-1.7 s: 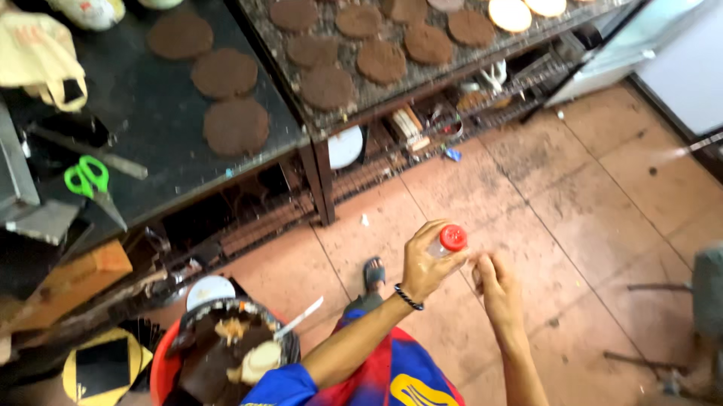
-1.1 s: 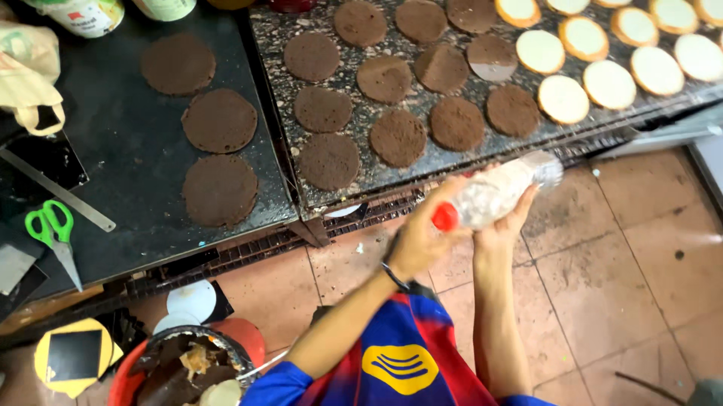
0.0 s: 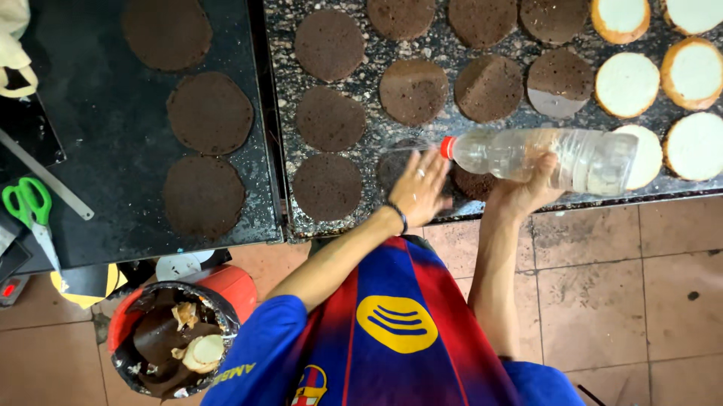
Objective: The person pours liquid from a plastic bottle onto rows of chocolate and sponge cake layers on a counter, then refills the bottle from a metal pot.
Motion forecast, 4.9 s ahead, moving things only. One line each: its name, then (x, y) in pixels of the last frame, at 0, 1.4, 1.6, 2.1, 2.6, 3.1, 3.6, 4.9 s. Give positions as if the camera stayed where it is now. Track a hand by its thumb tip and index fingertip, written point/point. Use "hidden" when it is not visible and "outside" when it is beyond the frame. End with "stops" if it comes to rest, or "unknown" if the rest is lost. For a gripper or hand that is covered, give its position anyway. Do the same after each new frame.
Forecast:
clear plastic bottle with red cap: (542, 158) (542, 147) (546, 165) (548, 181) (568, 150) (541, 53) (543, 27) (551, 35)
left hand: (450, 202)/(441, 158) (423, 201)/(413, 159) (443, 189)/(429, 146) (412, 161)/(400, 145) (439, 216)/(441, 179) (439, 152)/(420, 114) (412, 94)/(393, 62) (429, 125)/(409, 74)
right hand: (550, 165)/(567, 151) (542, 155)/(572, 128) (540, 165)/(571, 140) (589, 185)/(561, 161) (595, 153)/(577, 129) (566, 43)/(572, 29) (542, 24)/(570, 7) (547, 29)/(583, 11)

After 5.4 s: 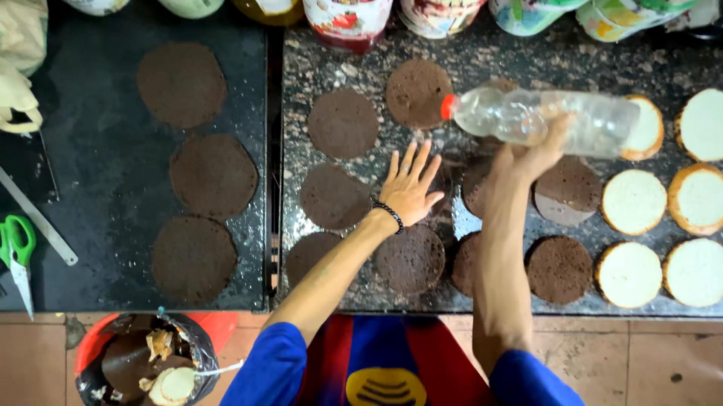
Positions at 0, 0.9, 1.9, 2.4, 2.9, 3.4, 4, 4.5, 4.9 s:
clear plastic bottle with red cap: (542, 118) (534, 113) (528, 88) (586, 171) (593, 261) (608, 287) (613, 324) (655, 339) (617, 298)
round chocolate cake layer: (418, 94) (426, 98) (415, 113) stops
left hand: (442, 194)/(436, 152) (425, 88)/(411, 74) (428, 151)/(418, 109) (426, 154)/(418, 113) (490, 332)/(492, 288) (488, 284)/(475, 244) (479, 248)/(471, 218) (489, 309)/(501, 278) (483, 328)/(495, 289)
right hand: (566, 118)/(564, 109) (540, 104)/(572, 91) (514, 85)/(558, 72) (613, 190)/(597, 161) (594, 275)/(619, 253) (597, 287)/(625, 258) (631, 340)/(642, 315) (680, 363)/(667, 317) (628, 307)/(643, 277)

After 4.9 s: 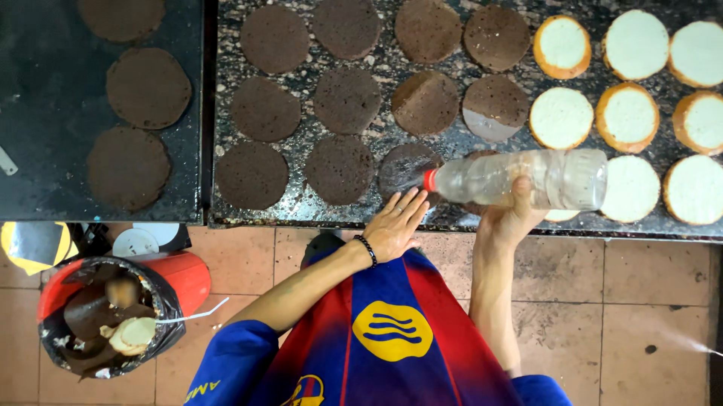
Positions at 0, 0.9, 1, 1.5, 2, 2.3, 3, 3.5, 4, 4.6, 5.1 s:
clear plastic bottle with red cap: (519, 179) (505, 209) (525, 208) (563, 211) (538, 143) (536, 96) (552, 109) (537, 139) (547, 95) (511, 69) (524, 116)
left hand: (416, 244)/(425, 202) (413, 174)/(408, 142) (410, 167)/(404, 147) (420, 201)/(433, 185) (432, 188)/(418, 149) (446, 166)/(433, 124) (441, 108)/(431, 71) (429, 103)/(435, 86) (439, 178)/(433, 136) (441, 164)/(430, 128) (429, 145)/(417, 108)
right hand: (521, 179)/(545, 161) (516, 211)/(542, 197) (533, 213)/(557, 193) (589, 223)/(582, 196) (549, 146)/(566, 123) (551, 97)/(567, 82) (551, 90)/(591, 88) (562, 136)/(558, 120) (553, 96)/(582, 89) (513, 71)/(541, 57) (523, 104)/(557, 91)

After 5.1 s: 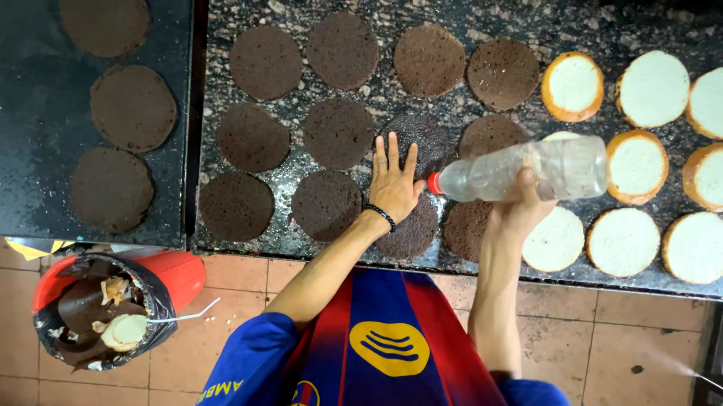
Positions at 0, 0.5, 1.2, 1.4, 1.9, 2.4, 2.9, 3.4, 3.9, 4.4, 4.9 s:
clear plastic bottle with red cap: (521, 174) (551, 114) (552, 29) (568, 52) (567, 90) (515, 45) (548, 80) (584, 136) (599, 217) (613, 242) (584, 279)
left hand: (423, 181)/(413, 143) (439, 164)/(435, 124) (440, 86)/(430, 47) (436, 52)/(430, 26) (440, 119)/(443, 86) (438, 148)/(437, 103) (456, 118)/(450, 74) (449, 177)/(439, 139) (485, 292)/(487, 248) (483, 247)/(476, 205) (472, 252)/(487, 218)
right hand: (520, 166)/(559, 147) (575, 119)/(572, 99) (542, 22)/(580, 15) (563, 40)/(605, 42) (578, 81)/(589, 66) (511, 44)/(548, 33) (545, 69)/(589, 56) (618, 146)/(600, 116) (614, 228)/(625, 201) (605, 245)/(645, 217) (597, 282)/(624, 262)

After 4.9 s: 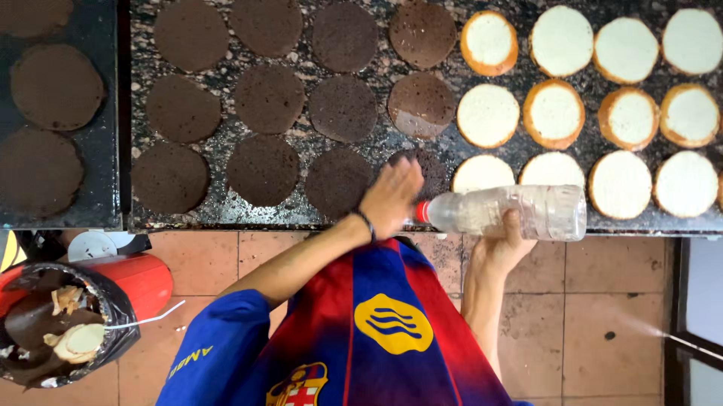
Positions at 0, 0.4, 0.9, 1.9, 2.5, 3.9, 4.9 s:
clear plastic bottle with red cap: (504, 212) (515, 232) (538, 188) (514, 215) (543, 216) (512, 67) (575, 121)
round chocolate cake layer: (421, 106) (421, 106) (421, 106) (421, 106) (421, 106) (421, 106) (438, 91)
left hand: (412, 209)/(420, 173) (414, 171)/(409, 157) (411, 249)/(426, 206) (427, 240)/(434, 196) (420, 171)/(420, 155) (436, 139)/(421, 102) (430, 102)/(426, 89)
right hand: (511, 209)/(538, 193) (539, 233)/(548, 217) (545, 195)/(571, 170) (511, 212)/(544, 198) (584, 233)/(562, 198) (514, 62)/(538, 41) (564, 121)/(587, 112)

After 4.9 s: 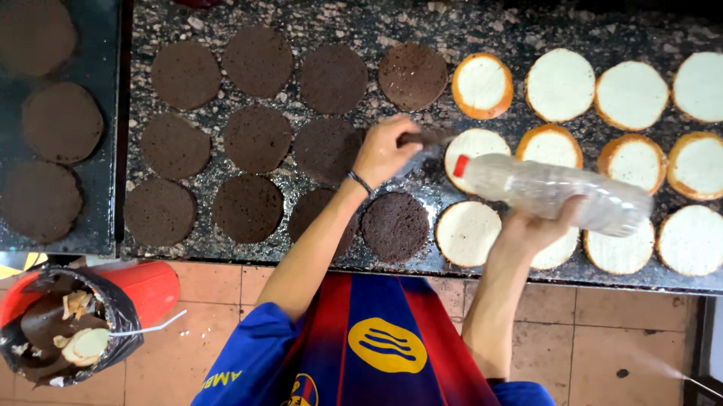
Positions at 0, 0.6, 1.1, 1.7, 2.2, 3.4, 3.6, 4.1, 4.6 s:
clear plastic bottle with red cap: (554, 189) (504, 143) (523, 134) (523, 129) (539, 139) (533, 62) (547, 84) (545, 112) (535, 70)
round chocolate cake layer: (423, 139) (409, 156) stops
left hand: (415, 149)/(412, 135) (413, 216)/(407, 178) (403, 181)/(388, 145) (403, 179)/(391, 146) (426, 174)/(419, 133) (447, 121)/(444, 77) (411, 99)/(400, 60) (419, 74)/(417, 57) (417, 146)/(410, 104)
right hand: (538, 192)/(569, 177) (504, 141)/(528, 116) (511, 134)/(559, 118) (523, 128)/(560, 116) (561, 138)/(556, 119) (521, 57)/(565, 50) (548, 82)/(580, 85) (568, 109)/(572, 98) (528, 70)/(566, 61)

